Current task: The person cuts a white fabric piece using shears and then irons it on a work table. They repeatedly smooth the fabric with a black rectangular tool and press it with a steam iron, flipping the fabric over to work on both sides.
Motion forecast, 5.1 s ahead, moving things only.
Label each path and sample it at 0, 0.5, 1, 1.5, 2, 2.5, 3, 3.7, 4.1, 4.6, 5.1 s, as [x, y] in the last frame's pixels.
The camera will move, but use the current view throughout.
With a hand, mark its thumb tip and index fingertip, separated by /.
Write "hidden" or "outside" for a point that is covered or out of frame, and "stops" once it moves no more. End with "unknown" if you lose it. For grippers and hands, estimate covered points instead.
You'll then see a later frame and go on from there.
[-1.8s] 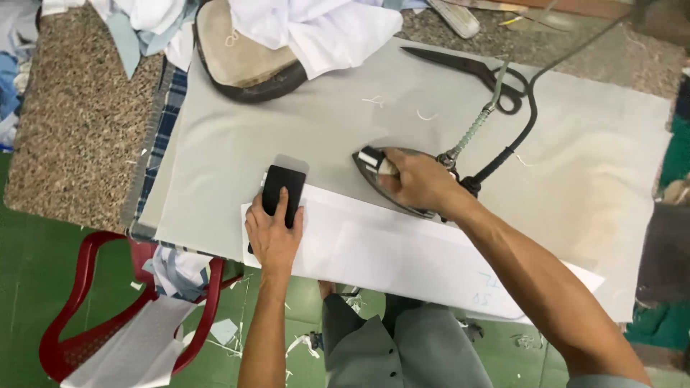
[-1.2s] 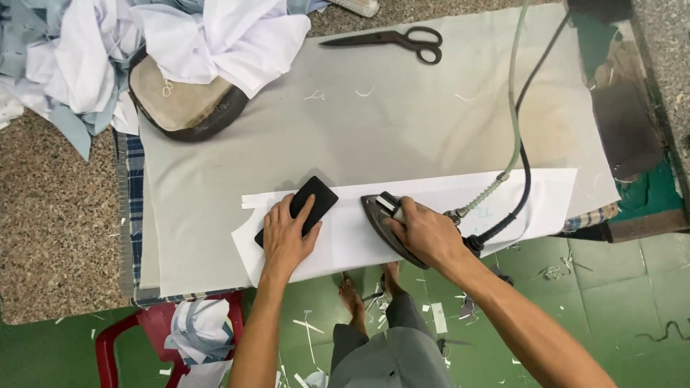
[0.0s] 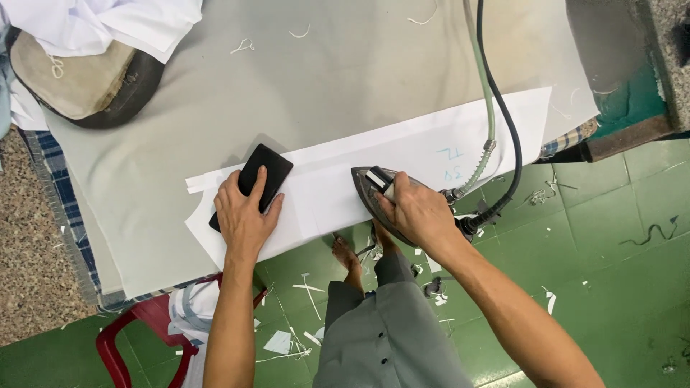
steam iron: [392, 203] [434, 218] [500, 138] [462, 88] [421, 161] [387, 196] [478, 140] [565, 26] outside outside outside
black rectangular pressing block: [253, 185] [327, 164] [350, 167] [352, 175] [257, 223] [246, 225] [334, 197] outside outside stops
white shirt panel with pocket: [345, 189] [345, 189] [345, 189] [345, 189] [345, 189] [345, 189] [345, 189] [345, 189] [345, 189] [383, 171] [400, 158]
left hand: [281, 195]/[266, 168] [331, 188]/[357, 158] [348, 190]/[383, 165] [344, 195]/[376, 159] [280, 228]/[264, 199] [269, 222]/[232, 207] [358, 200]/[345, 171] outside [362, 125]/[355, 102] [234, 174]/[213, 149] [268, 237]/[266, 230]
right hand: [382, 199]/[399, 194] [421, 217]/[441, 209] [496, 127]/[527, 123] [452, 73]/[482, 62] [413, 165]/[422, 142] [394, 220]/[389, 204] [476, 163]/[480, 134] [565, 15]/outside outside [426, 81]/[433, 57] [284, 228]/[291, 216]

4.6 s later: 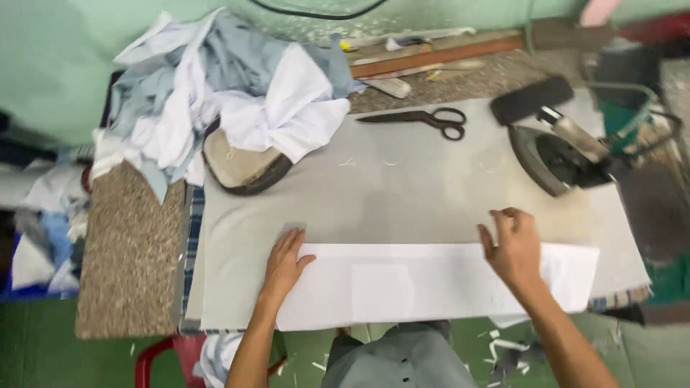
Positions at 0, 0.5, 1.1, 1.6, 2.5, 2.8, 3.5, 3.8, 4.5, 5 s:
steam iron: [558, 157] [558, 157] [558, 157] [558, 157] [558, 157] [558, 157] [558, 157] [558, 157] [585, 197] hidden
black rectangular pressing block: [530, 99] [530, 99] [530, 99] [530, 99] [530, 99] [530, 99] [530, 99] [530, 99] [528, 100] [433, 226]
white shirt panel with pocket: [431, 283] [449, 276] [503, 354] [432, 344] [388, 265] [372, 271] [376, 283] stops
left hand: [312, 253]/[303, 231] [327, 315]/[325, 309] outside/[455, 380] [298, 344]/[291, 343] [314, 297]/[286, 286] [283, 316]/[255, 307] [315, 290]/[296, 266] [352, 253]/[342, 230] [534, 117]/[537, 95] [446, 242]/[438, 221]
right hand: [482, 225]/[491, 211] [344, 313]/[348, 303] outside [651, 387]/[643, 376] [531, 272]/[542, 250] [490, 298]/[497, 267] [498, 299]/[509, 275] [553, 190]/[557, 174] [597, 206]/[615, 170] unknown

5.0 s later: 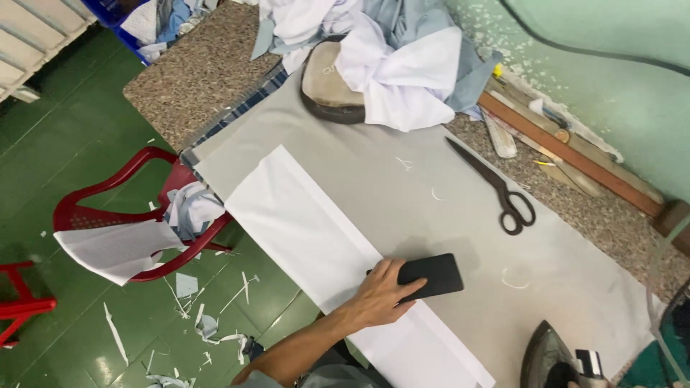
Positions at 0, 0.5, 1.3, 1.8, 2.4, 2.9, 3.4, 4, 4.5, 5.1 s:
steam iron: hidden hidden [292, 171] [304, 134] [383, 231] [400, 287] [453, 351] outside outside outside
black rectangular pressing block: [418, 278] [225, 167] [351, 241] [321, 201] [295, 168] [330, 214] [379, 266] [435, 319] [485, 383] [472, 345]
left hand: [414, 299]/[425, 278] [243, 185]/[231, 164] [347, 256]/[376, 246] [320, 214]/[337, 203] [286, 184]/[312, 165] [318, 228]/[346, 208] [366, 281]/[395, 261] [422, 336]/[453, 317] outside/[507, 378] [454, 353]/[492, 341]

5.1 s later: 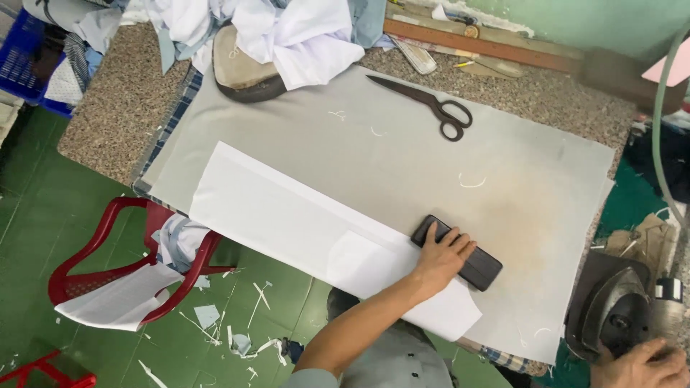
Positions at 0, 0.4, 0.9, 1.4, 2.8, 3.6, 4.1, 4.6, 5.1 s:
black rectangular pressing block: [457, 252] [401, 172] [404, 132] stops
white shirt panel with pocket: [329, 239] [329, 239] [329, 239] [330, 247] [270, 192] [264, 183] [265, 179] stops
black tailor's shears: [429, 102] [429, 102] [429, 102] [429, 102] [429, 102] [449, 106] [435, 251] [363, 278] [354, 249]
left hand: [444, 266]/[473, 242] [392, 186]/[413, 162] [251, 174]/[248, 157] [251, 174]/[258, 154] [280, 183]/[285, 150] [366, 254]/[360, 247] [352, 240]/[347, 241] [343, 236]/[346, 236] [341, 235]/[344, 236]
right hand: [608, 353]/[668, 342] [446, 302]/[477, 296] [379, 295]/[409, 288] [370, 298]/[400, 295] [353, 253]/[373, 237] [472, 128]/[461, 107] [420, 288]/[423, 280] [355, 310]/[349, 310] [340, 275]/[335, 282]

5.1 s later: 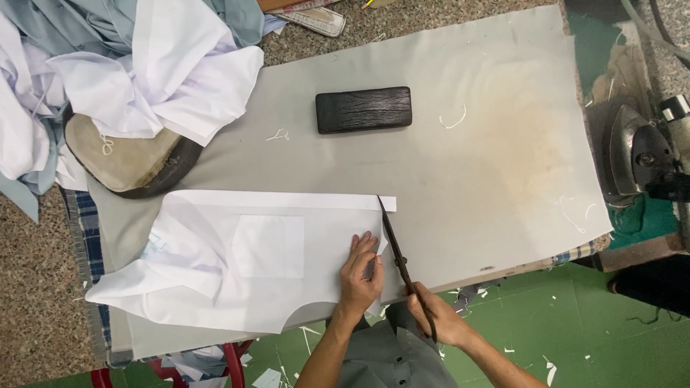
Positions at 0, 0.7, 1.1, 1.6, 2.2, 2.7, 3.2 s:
white shirt panel with pocket: [250, 259] [254, 260] [260, 264] [260, 264] [260, 264] [255, 269] [246, 320]
black tailor's shears: [401, 262] [424, 263] [507, 259] [586, 157] [445, 46] [452, 47] [452, 47]
small white fabric scrap: hidden [423, 201] [423, 201] [411, 171] [452, 189] stops
left hand: [377, 257]/[379, 255] [380, 261]/[380, 259] [410, 260]/[402, 244] [487, 147]/[457, 116] [342, 287]/[332, 272] [118, 197]/[111, 196] [82, 146]/[109, 146]
right hand: [407, 297]/[399, 301] [429, 298]/[413, 299] [500, 295]/[483, 286] [573, 190]/[551, 191] [463, 87]/[460, 70] [359, 211]/[370, 188] [376, 306]/[373, 296]

